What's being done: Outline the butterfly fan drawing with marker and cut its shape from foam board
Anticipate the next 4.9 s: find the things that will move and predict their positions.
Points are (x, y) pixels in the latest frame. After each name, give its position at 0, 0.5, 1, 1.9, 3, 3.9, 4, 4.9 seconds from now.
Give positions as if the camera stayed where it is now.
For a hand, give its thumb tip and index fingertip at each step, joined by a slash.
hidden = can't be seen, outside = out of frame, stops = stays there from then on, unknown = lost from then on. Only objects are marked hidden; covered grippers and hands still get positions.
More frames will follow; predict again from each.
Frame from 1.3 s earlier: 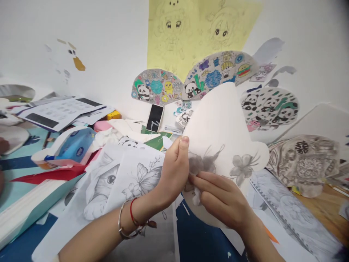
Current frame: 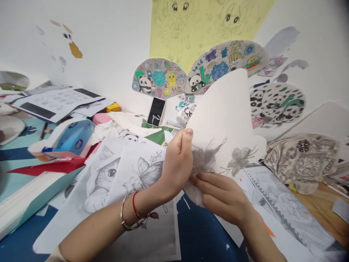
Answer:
fan-shaped paper with butterfly and flower drawing: (221, 142) (217, 143) (213, 139) (210, 224) (200, 219) stops
small crumpled white tissue: (198, 196) (193, 196) (200, 185) hidden (202, 202) (190, 191) (188, 190) (198, 194)
left hand: (189, 130)/(187, 146) (188, 131)/(187, 146) (185, 130)/(187, 144) (222, 170)/(217, 180) (177, 245)/(178, 244) (179, 238)/(179, 238) (179, 239)/(179, 237) (177, 232)/(180, 234)
right hand: (202, 194)/(206, 209) (203, 186)/(206, 201) (206, 180)/(205, 193) unknown

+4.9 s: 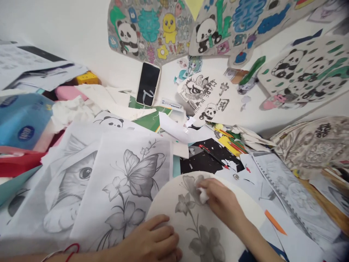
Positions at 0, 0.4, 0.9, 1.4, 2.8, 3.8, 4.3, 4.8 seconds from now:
small crumpled white tissue: (203, 195) (202, 186) (200, 189) (207, 200) (217, 189) (191, 186) (186, 183) (209, 200)
left hand: (177, 256)/(181, 257) (178, 252)/(184, 254) (177, 257)/(181, 255) (178, 257)/(180, 256) outside/(186, 261) outside/(183, 257) outside/(183, 259) outside/(184, 255)
right hand: (218, 196)/(215, 204) (209, 186)/(200, 191) (211, 190)/(199, 191) (218, 198)/(213, 202) (223, 190)/(226, 198) (199, 184)/(186, 185) (197, 185)/(185, 187) (218, 200)/(215, 212)

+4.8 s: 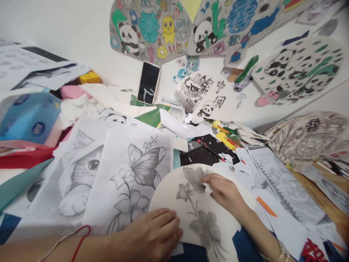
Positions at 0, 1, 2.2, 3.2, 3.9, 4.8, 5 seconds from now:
small crumpled white tissue: (207, 188) (206, 193) (211, 177) (220, 191) (244, 161) (258, 168) (258, 168)
red and black pen: (210, 151) (210, 151) (210, 151) (210, 151) (210, 151) (237, 152) (245, 153)
left hand: (178, 239)/(185, 233) (177, 243)/(186, 234) (178, 240)/(184, 234) (180, 245)/(185, 237) (177, 254)/(187, 249) (169, 261)/(181, 259) (168, 259)/(179, 259)
right hand: (215, 187)/(212, 197) (213, 188)/(203, 192) (220, 177)/(218, 184) (229, 189)/(229, 198) (255, 172)/(242, 162) (229, 152)/(229, 152) (234, 154)/(234, 151)

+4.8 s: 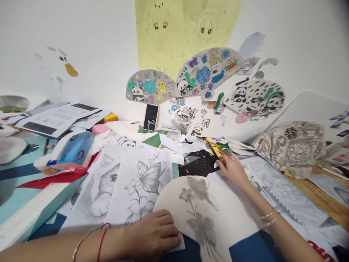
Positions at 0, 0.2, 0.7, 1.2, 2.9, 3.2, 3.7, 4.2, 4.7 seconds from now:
red and black pen: (222, 160) (228, 160) (230, 168) (223, 171) (233, 187) (229, 188) (222, 199) (213, 199) (213, 198)
left hand: (171, 246)/(180, 244) (170, 245)/(178, 245) (169, 245)/(178, 244) (174, 243)/(177, 243) (185, 226)/(191, 206) (188, 232)/(195, 202) (189, 235)/(199, 210) (189, 236)/(198, 210) unknown
right hand: (217, 161)/(218, 162) (220, 162)/(221, 160) (215, 163)/(212, 168) (208, 168)/(214, 177) (219, 178)/(221, 177) (219, 178)/(220, 178) (208, 184)/(211, 187) (202, 185)/(203, 188) (203, 185)/(202, 188)

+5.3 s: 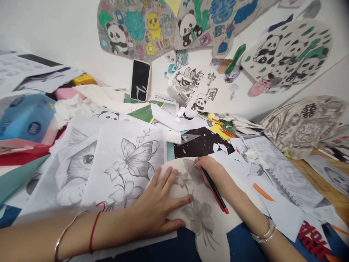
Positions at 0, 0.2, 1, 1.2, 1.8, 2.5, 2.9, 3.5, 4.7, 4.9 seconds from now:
red and black pen: (214, 188) (219, 181) (224, 178) (220, 176) (220, 188) (215, 192) (214, 194) (213, 198) (220, 200) (213, 204)
right hand: (203, 168)/(201, 171) (207, 163)/(208, 164) (205, 163)/(210, 161) (209, 160)/(211, 161) (210, 168)/(209, 170) (206, 170)/(204, 174) (207, 172)/(202, 175) (206, 173)/(203, 176) (206, 177)/(205, 180) (204, 178)/(203, 184)

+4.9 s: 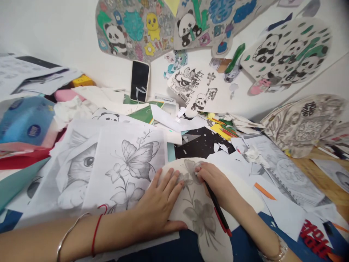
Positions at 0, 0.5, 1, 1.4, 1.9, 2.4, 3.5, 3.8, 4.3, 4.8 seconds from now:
red and black pen: (216, 205) (225, 207) (228, 211) (217, 200) (244, 176) (241, 172) (227, 170) stops
right hand: (205, 178)/(205, 185) (208, 179)/(209, 184) (207, 182)/(208, 189) (202, 174)/(204, 180) (221, 156)/(232, 159) (220, 155)/(229, 157) (205, 163)/(217, 172) (205, 164)/(206, 168) (205, 165)/(215, 173) (204, 165)/(213, 173)

